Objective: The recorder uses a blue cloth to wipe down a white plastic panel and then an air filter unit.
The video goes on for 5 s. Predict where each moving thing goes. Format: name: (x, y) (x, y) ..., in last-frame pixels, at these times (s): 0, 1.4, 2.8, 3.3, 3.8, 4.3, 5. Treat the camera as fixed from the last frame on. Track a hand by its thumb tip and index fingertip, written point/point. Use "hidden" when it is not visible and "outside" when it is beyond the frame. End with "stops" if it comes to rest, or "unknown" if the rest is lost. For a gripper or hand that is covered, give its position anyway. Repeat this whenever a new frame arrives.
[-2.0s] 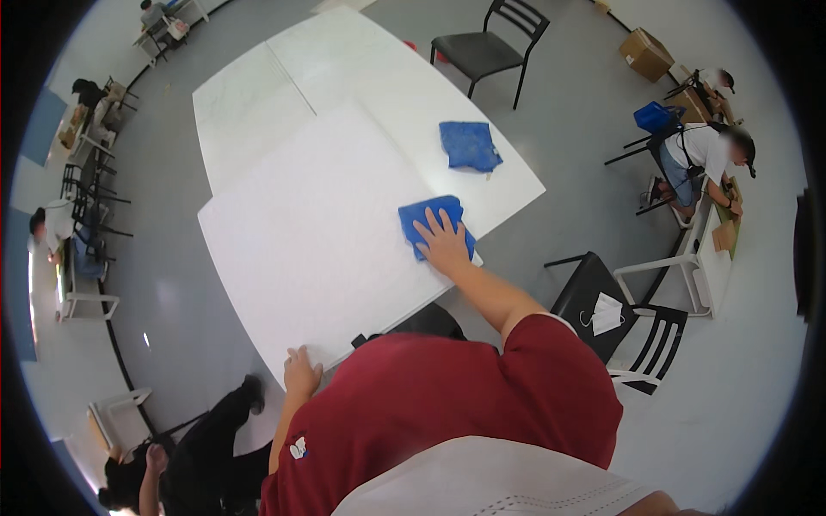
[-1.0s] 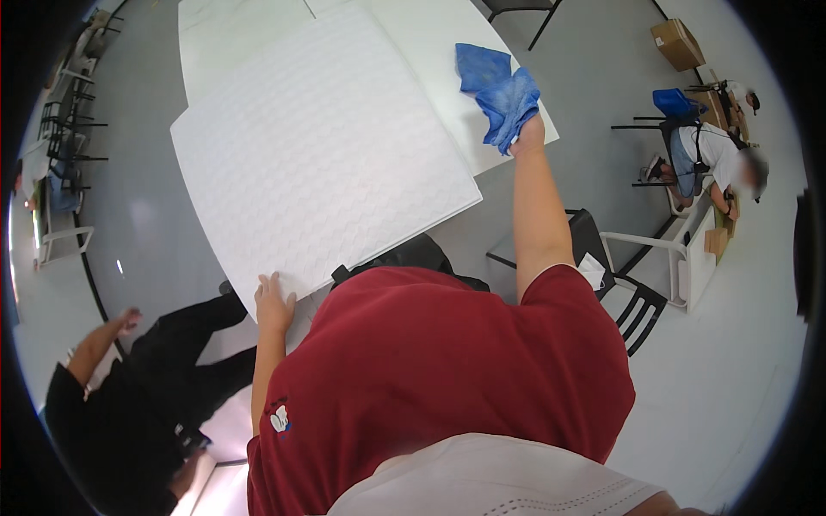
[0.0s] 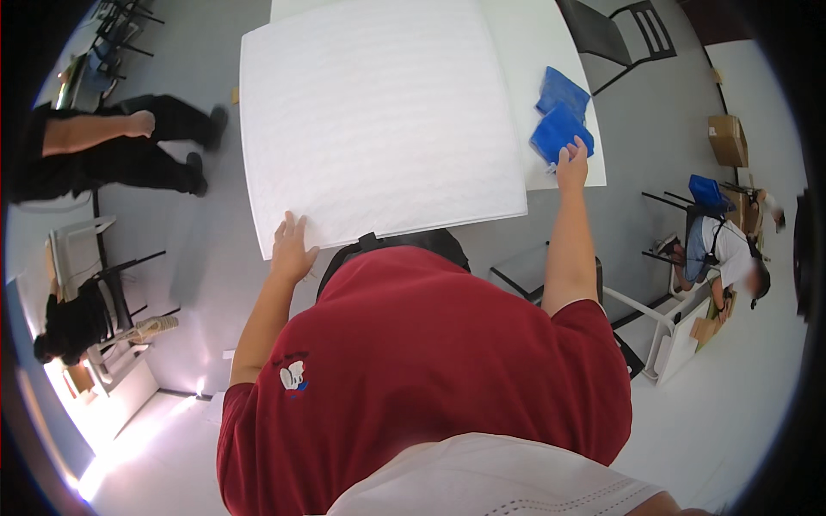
bright blue cloth: (560, 134) (517, 110) (445, 117) (380, 145) (281, 140) (261, 132) (280, 224)
left hand: (314, 250)/(301, 216) (283, 210)/(255, 194) (322, 215)/(296, 188) (413, 178)/(413, 144) (308, 143)/(296, 123) (278, 131)/(268, 116) (269, 210)/(267, 213)
right hand: (563, 148)/(576, 136) (553, 109)/(550, 98) (428, 113)/(445, 92) (507, 162)/(519, 145) (510, 185)/(530, 170) (509, 186)/(531, 168) (545, 136)/(545, 148)

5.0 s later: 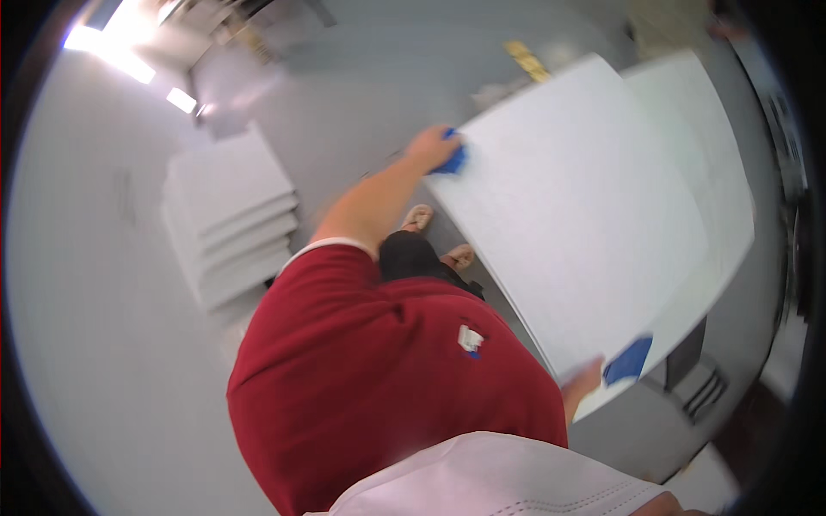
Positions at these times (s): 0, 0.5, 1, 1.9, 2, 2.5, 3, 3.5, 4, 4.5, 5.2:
bright blue cloth: (448, 154) (457, 161) (474, 175) (594, 210) (601, 254) (578, 356) (536, 387) (531, 412) (641, 282) (657, 254) (686, 223)
white plastic panel: (581, 213) (588, 157) (561, 78) (497, 43) (503, 88) (509, 254) (479, 288) (474, 349) (442, 351) (425, 346) (569, 358)
left hand: (461, 140)/(451, 136) (457, 142)/(444, 146) (448, 159)/(431, 175) (556, 221)/(569, 226) (568, 263)/(578, 263) (558, 357)/(570, 352) (515, 384)/(528, 376) (533, 424)/(528, 418) (636, 293)/(633, 282) (651, 266)/(647, 254) (677, 229)/(668, 224)
right hand: (601, 356)/(588, 358) (684, 270)/(678, 284) (675, 88)/(677, 104) outside outside (433, 121)/(425, 104) (392, 139)/(377, 124) (335, 177)/(337, 154) (280, 215)/(281, 195) (288, 202)/(272, 199) (400, 124)/(384, 131)

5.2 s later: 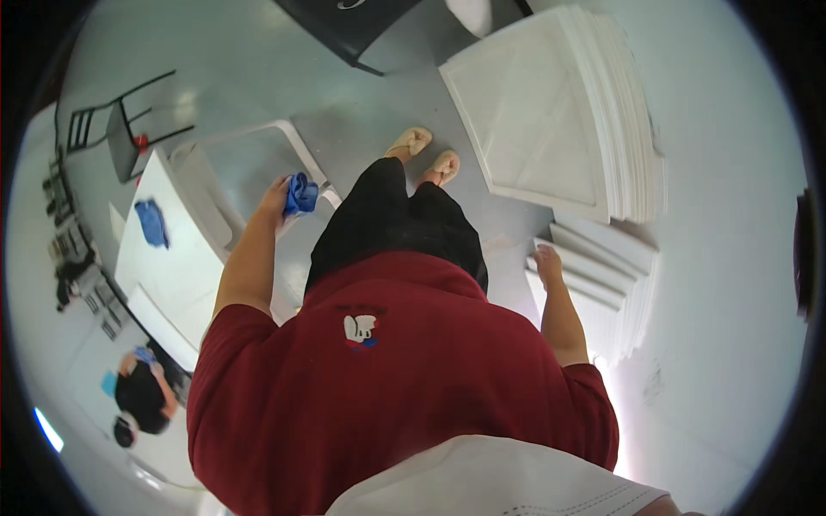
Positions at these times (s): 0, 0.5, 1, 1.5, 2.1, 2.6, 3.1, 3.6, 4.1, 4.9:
bright blue cloth: (301, 195) (307, 293) (179, 336) (178, 286) (82, 311) (108, 264) (93, 263) stops
left hand: (288, 181)/(295, 181) (310, 276)/(299, 271) (193, 302)/(179, 314) (216, 244)/(194, 253) (106, 281)/(102, 302) (152, 241)/(143, 257) (62, 202)/(59, 218) (58, 142)/(57, 159) (51, 187)/(60, 188) (74, 181)/(77, 180)
right hand: (532, 251)/(538, 246) (554, 139)/(554, 134) (458, 81)/(455, 75) (417, 70)/(421, 63) outside outside unknown

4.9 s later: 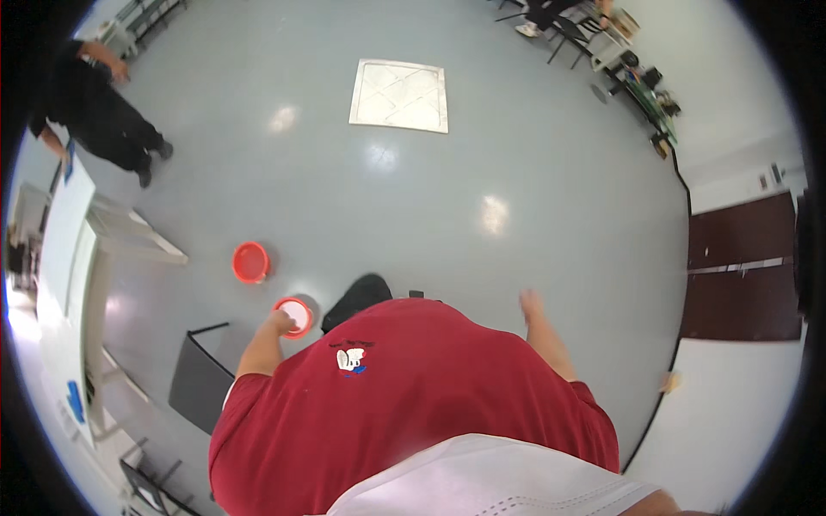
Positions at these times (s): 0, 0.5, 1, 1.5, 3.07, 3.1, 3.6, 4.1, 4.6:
dirty white panel with diamond lattice (air filter): (400, 95) (400, 95) (400, 95) (400, 95) (400, 100) (403, 98) (388, 87) (370, 147) (316, 275)
left hand: (291, 321)/(290, 322) (324, 209)/(318, 209) (324, 125)/(319, 127) (356, 132)/(350, 136) (352, 135)/(353, 148) (356, 133)/(355, 146) (409, 141)/(406, 153) (461, 241)/(459, 246) (431, 382)/(434, 379)
right hand: (521, 291)/(526, 289) (485, 199)/(486, 197) (486, 147)/(488, 153) (460, 122)/(462, 124) (481, 101)/(481, 106) (484, 99)/(483, 104) (452, 69)/(447, 73) (433, 80)/(425, 85) (349, 154)/(350, 162)

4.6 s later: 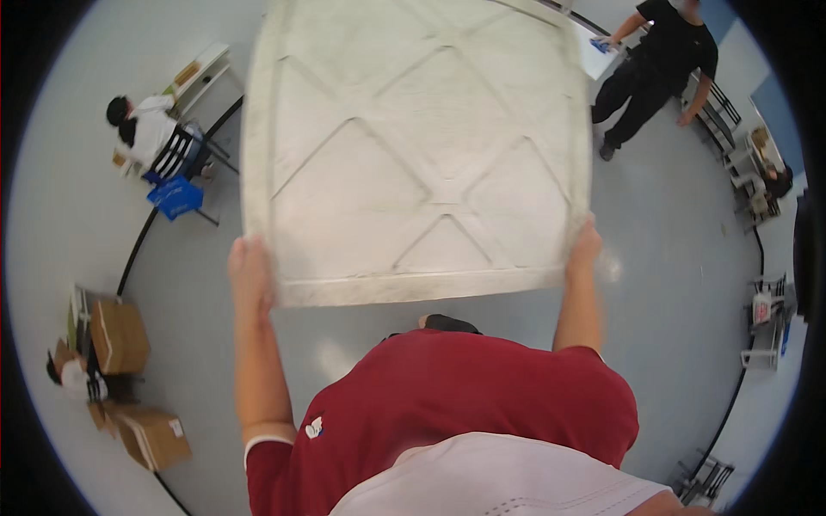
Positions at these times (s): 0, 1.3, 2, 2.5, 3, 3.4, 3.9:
dirty white panel with diamond lattice (air filter): (432, 129) (256, 85) (307, 127) (444, 126) (477, 87) (502, 38) (518, 72)
left hand: (255, 236)/(259, 246) (149, 145)/(162, 142) (221, 124)/(226, 126) (342, 59)/(345, 67) (400, 16)/(399, 24) outside (485, 9)/(485, 16)
right hand: (588, 215)/(576, 227) (386, 148)/(387, 167) (365, 271)/(373, 273) (390, 302)/(400, 314) (426, 210)/(415, 237) (481, 117)/(465, 144) (444, 120)/(431, 140)

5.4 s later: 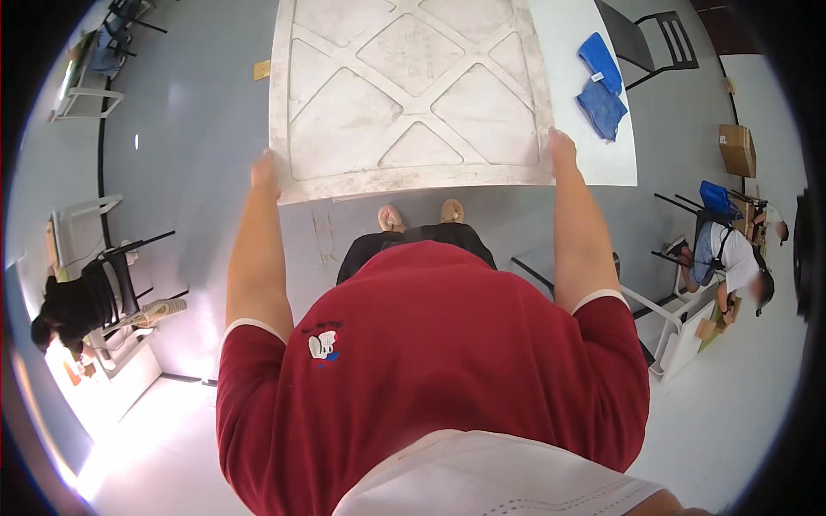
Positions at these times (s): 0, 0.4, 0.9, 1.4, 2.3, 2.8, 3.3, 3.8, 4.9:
faded blue cloth: (601, 108) (601, 108) (601, 108) (590, 105) (588, 108) (588, 112) (531, 86) (519, 48) (503, 65)
dirty white panel with diamond lattice (air filter): (409, 62) (408, 71) (396, 73) (406, 75) stops
left hand: (268, 145)/(272, 153) (273, 163)/(279, 167) (268, 173)/(270, 174) (375, 179)/(353, 154) (377, 226)/(350, 210) (389, 202)/(363, 184) (382, 239)/(354, 230) (385, 266)/(360, 255) (359, 268)/(334, 261)
right hand: (551, 127)/(551, 132) (539, 167)/(559, 156) (577, 181)/(592, 174) (584, 95)/(596, 83) (581, 75)/(594, 63) (583, 110)/(586, 99) (514, 93)/(506, 74) (497, 51)/(492, 36) (476, 74)/(471, 51)

